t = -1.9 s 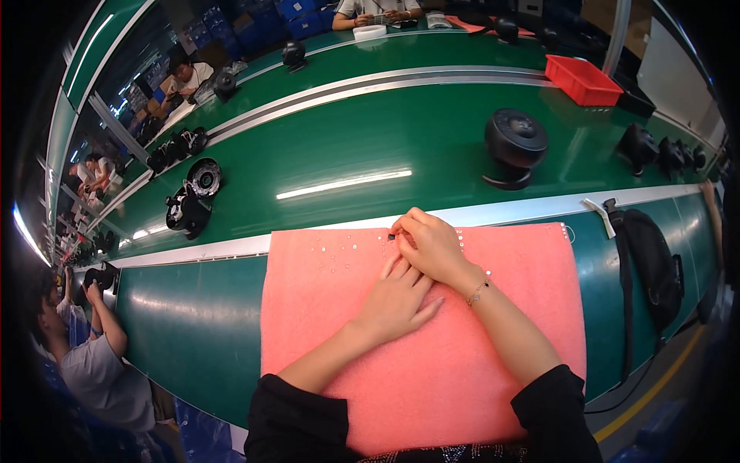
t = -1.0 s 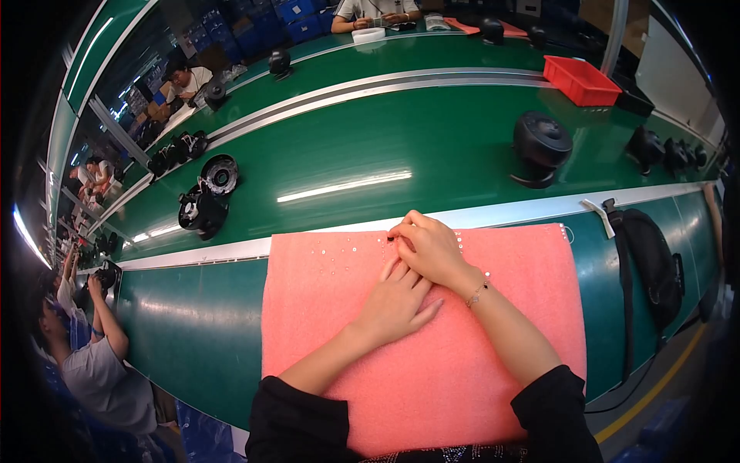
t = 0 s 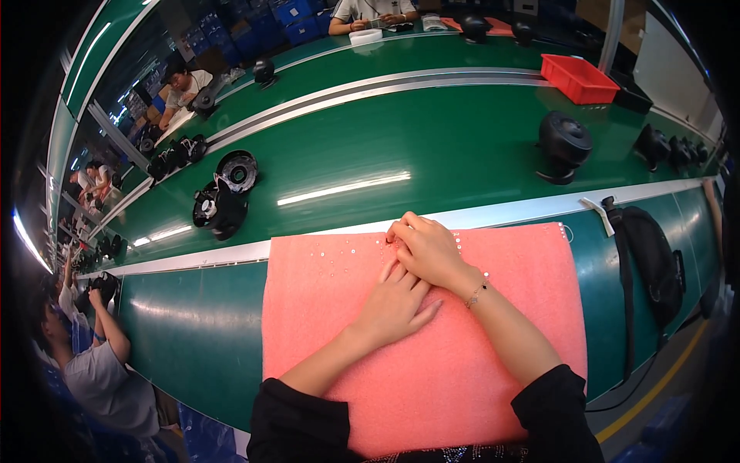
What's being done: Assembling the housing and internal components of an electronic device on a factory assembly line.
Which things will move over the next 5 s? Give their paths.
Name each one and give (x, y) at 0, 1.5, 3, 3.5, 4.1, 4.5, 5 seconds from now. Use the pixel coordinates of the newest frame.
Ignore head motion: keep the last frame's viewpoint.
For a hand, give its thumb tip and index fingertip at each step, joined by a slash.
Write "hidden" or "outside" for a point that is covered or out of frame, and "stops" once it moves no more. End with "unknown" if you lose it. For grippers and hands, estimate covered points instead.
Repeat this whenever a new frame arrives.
black device base with motor and lens: (220, 210) (220, 210) (288, 188) (296, 182) (337, 222) (343, 245) (361, 340)
round black ribbed cover with centre hole: (237, 171) (237, 171) (237, 171) (367, 151) (456, 290) (463, 357) (454, 390)
left hand: (437, 304)/(432, 278) (436, 305)/(433, 277) (266, 198)/(274, 206) (262, 187)/(272, 192) (290, 178)/(308, 191) (303, 190)/(321, 189) (393, 282)/(402, 284)
right hand: (401, 247)/(398, 243) (402, 244)/(399, 241) (400, 235)/(398, 224) (423, 212)/(421, 162) (521, 304)/(511, 315) (527, 365)/(529, 368) (503, 409)/(495, 357)

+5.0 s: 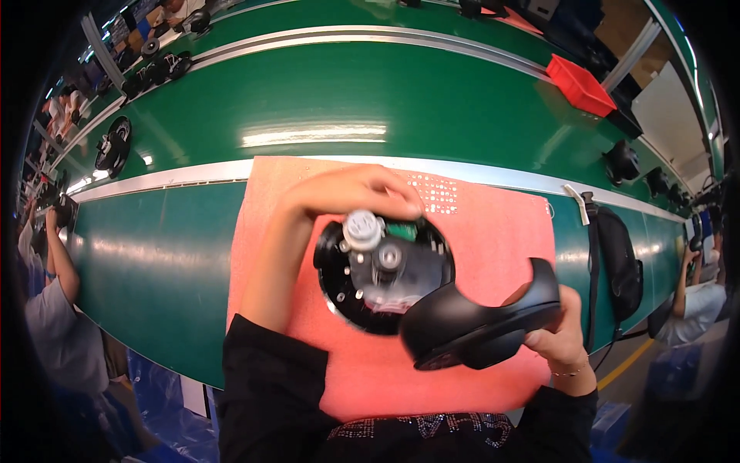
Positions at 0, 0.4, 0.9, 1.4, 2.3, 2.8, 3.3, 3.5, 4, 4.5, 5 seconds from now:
black device base with motor and lens: (385, 271) (367, 331) stops
round black ribbed cover with centre hole: (483, 324) (435, 356) (419, 404) (419, 405) (413, 408) (414, 408) (414, 409) (411, 413) (410, 417) (404, 429) (398, 431)
left hand: (412, 216)/(412, 221) (413, 271)/(405, 279) (387, 436)/(373, 382) (392, 438)/(379, 397) (399, 435)/(383, 401) (399, 434)/(382, 399) (390, 425)/(376, 394) (378, 431)/(375, 405) (375, 434)/(379, 428) (381, 420)/(359, 400) (380, 414)/(353, 396)
right hand: (514, 349)/(505, 299) (481, 368)/(464, 329) (462, 404)/(459, 370) (458, 410)/(449, 352) (450, 436)/(439, 373) (448, 432)/(442, 374) (441, 433)/(445, 376) (443, 438)/(440, 385) (447, 411)/(455, 397) (444, 417)/(451, 410) (435, 415)/(435, 413)

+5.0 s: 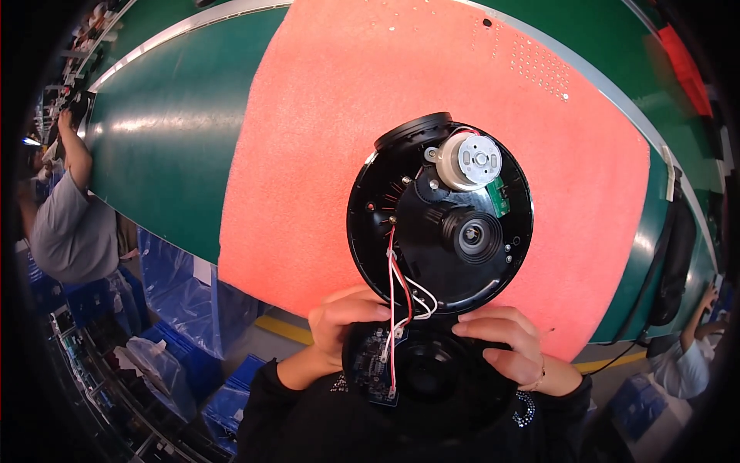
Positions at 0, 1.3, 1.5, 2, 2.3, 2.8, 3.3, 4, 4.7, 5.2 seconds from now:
round black ribbed cover with centre hole: (430, 376) (469, 352) (460, 354) (462, 356) (458, 357) (450, 360) (451, 373) (466, 372) (503, 228) (500, 230)
left hand: (409, 337)/(383, 307) (417, 381)/(411, 325) (408, 380)/(399, 317) (410, 374)/(401, 323) (414, 366)/(402, 321) (372, 351)/(393, 353) (383, 399)/(390, 375) (391, 355)/(396, 349) (452, 262)/(378, 251) (445, 283)/(367, 251)
right hand: (470, 355)/(474, 354) (475, 364)/(528, 305) (487, 366)/(525, 323) (484, 399)/(510, 332) (480, 393)/(514, 329) (475, 367)/(485, 335) (513, 346)/(464, 304) (479, 379)/(507, 332) (562, 165)/(539, 192) (559, 198)/(556, 187)

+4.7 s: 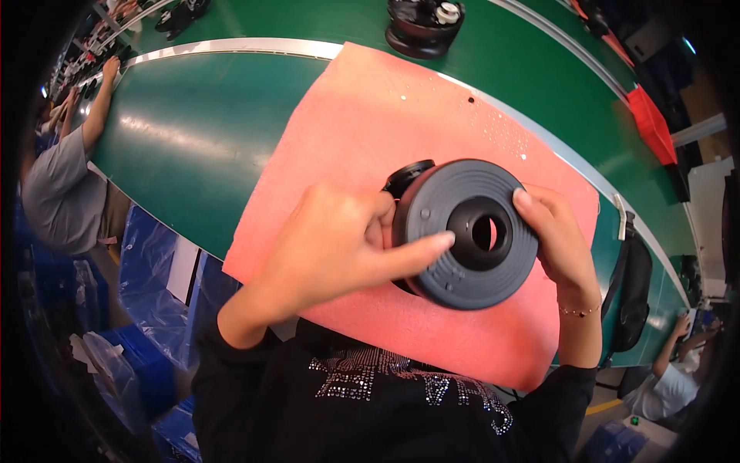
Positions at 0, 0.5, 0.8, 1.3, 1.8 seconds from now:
round black ribbed cover with centre hole: (468, 234) (466, 233) (468, 262) (439, 239) (434, 238)
left hand: (433, 251)/(379, 244) (427, 268)/(371, 245) (421, 309)/(372, 267) (392, 264)/(342, 248) (384, 263)/(335, 248)
right hand: (509, 193)/(495, 216) (506, 211)/(507, 211) (508, 276)/(518, 233) (468, 196)/(492, 217) (452, 273)/(442, 222)

